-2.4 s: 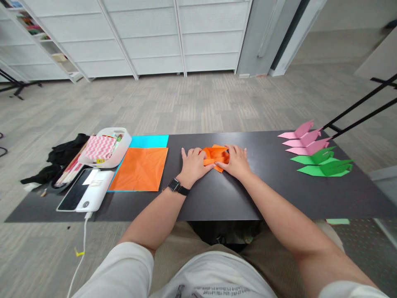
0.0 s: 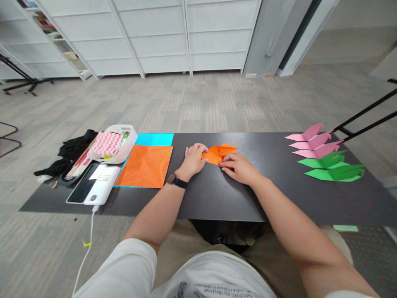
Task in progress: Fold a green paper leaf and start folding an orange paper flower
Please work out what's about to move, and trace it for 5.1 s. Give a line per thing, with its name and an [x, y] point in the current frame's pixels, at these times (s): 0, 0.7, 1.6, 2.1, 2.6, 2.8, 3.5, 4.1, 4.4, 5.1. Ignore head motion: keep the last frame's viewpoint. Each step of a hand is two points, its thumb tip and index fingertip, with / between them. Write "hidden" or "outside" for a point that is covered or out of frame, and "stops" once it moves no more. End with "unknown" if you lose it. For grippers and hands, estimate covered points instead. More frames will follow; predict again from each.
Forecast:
folded orange origami paper: [218, 154] [217, 154] [218, 162] [219, 163] [219, 164] [220, 164] [220, 165] [219, 165] [222, 160] [222, 160]
left hand: [205, 159]/[208, 153] [197, 158]/[201, 152] [208, 155]/[209, 156] [210, 160]/[213, 158] [214, 164]/[216, 159] [214, 165]/[217, 161] [214, 166]/[218, 158] [214, 164]/[216, 153] [214, 160]/[216, 159] [221, 175]/[219, 163]
right hand: [223, 169]/[218, 166] [223, 169]/[218, 166] [226, 164]/[222, 163] [226, 163]/[221, 163] [227, 163]/[220, 161] [226, 163]/[219, 163] [221, 166]/[217, 163] [221, 167]/[217, 163] [223, 161]/[222, 158] [224, 161]/[222, 157]

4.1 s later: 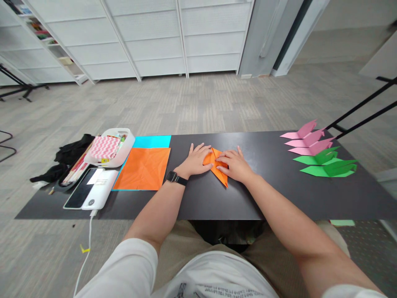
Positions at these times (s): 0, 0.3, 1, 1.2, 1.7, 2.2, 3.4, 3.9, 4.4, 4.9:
folded orange origami paper: [217, 166] [219, 160] [219, 160] [219, 160] [219, 160] [220, 157] [226, 152] [221, 155] [223, 160] [222, 161]
left hand: [212, 164]/[214, 154] [212, 160]/[214, 159] [219, 175]/[216, 163] [220, 178]/[217, 164] [223, 176]/[216, 164] [218, 172]/[220, 163] [209, 152]/[213, 147] [215, 155]/[212, 155] [213, 159]/[213, 149] [219, 171]/[223, 161]
right hand: [219, 167]/[215, 163] [221, 161]/[219, 158] [222, 161]/[219, 157] [221, 161]/[219, 156] [222, 161]/[219, 157] [234, 164]/[222, 160] [234, 150]/[232, 152] [233, 152]/[228, 154] [229, 157]/[229, 154] [231, 157]/[226, 152]

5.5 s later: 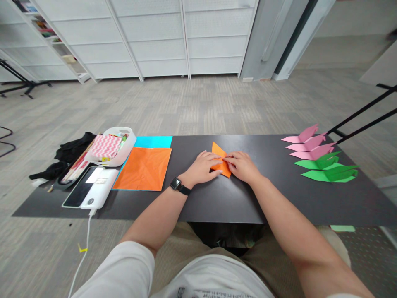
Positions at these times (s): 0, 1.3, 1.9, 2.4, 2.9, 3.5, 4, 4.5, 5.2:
left hand: [221, 171]/[224, 165] [216, 172]/[222, 168] [219, 170]/[219, 172] [220, 175]/[218, 172] [220, 175]/[223, 170] [220, 175]/[224, 166] stops
right hand: [229, 163]/[221, 161] [229, 161]/[225, 162] [228, 161]/[225, 162] [227, 161]/[223, 161] [225, 161]/[222, 159] [232, 155]/[231, 152] [225, 162]/[226, 160] [220, 176]/[225, 162] [224, 162]/[229, 150]

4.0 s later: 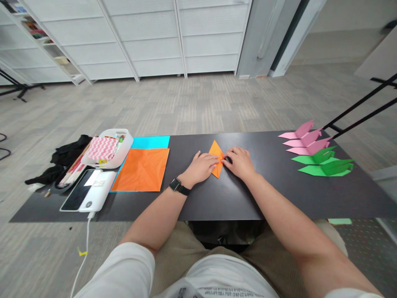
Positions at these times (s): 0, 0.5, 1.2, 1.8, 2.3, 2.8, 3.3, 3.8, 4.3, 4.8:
left hand: [215, 166]/[221, 164] [215, 167]/[220, 164] [220, 177]/[221, 164] [220, 176]/[220, 163] [205, 158]/[206, 156] [199, 160]/[209, 157] [205, 160]/[210, 159] [204, 160]/[209, 157] [207, 162]/[208, 161] [209, 163]/[207, 163]
right hand: [223, 160]/[224, 159] [219, 175]/[223, 160] [222, 161]/[227, 149] [225, 158]/[222, 157] [223, 161]/[220, 158] [224, 160]/[219, 159] [224, 159]/[219, 159] [225, 160]/[219, 159] [222, 163]/[218, 163] [220, 167]/[215, 167]

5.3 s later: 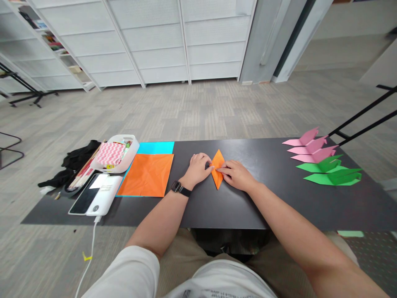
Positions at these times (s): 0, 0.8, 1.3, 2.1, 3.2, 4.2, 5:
left hand: [212, 167]/[211, 166] [214, 177]/[210, 169] [217, 188]/[213, 169] [217, 182]/[211, 169] [212, 168]/[216, 161] [216, 172]/[218, 171] [216, 174]/[214, 175]
right hand: [223, 174]/[215, 172] [221, 173]/[215, 170] [220, 174]/[215, 170] [220, 174]/[215, 171] [222, 175]/[220, 167] [224, 172]/[224, 173] [227, 172]/[226, 172]

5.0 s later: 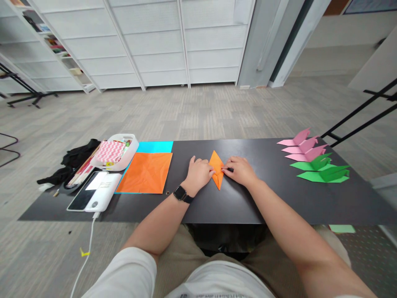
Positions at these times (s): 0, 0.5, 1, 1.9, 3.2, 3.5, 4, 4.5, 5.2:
left hand: [214, 171]/[211, 173] [213, 173]/[213, 167] [213, 172]/[214, 166] [216, 168]/[214, 164] [213, 175]/[217, 169] [213, 173]/[214, 175] [216, 165]/[216, 167] stops

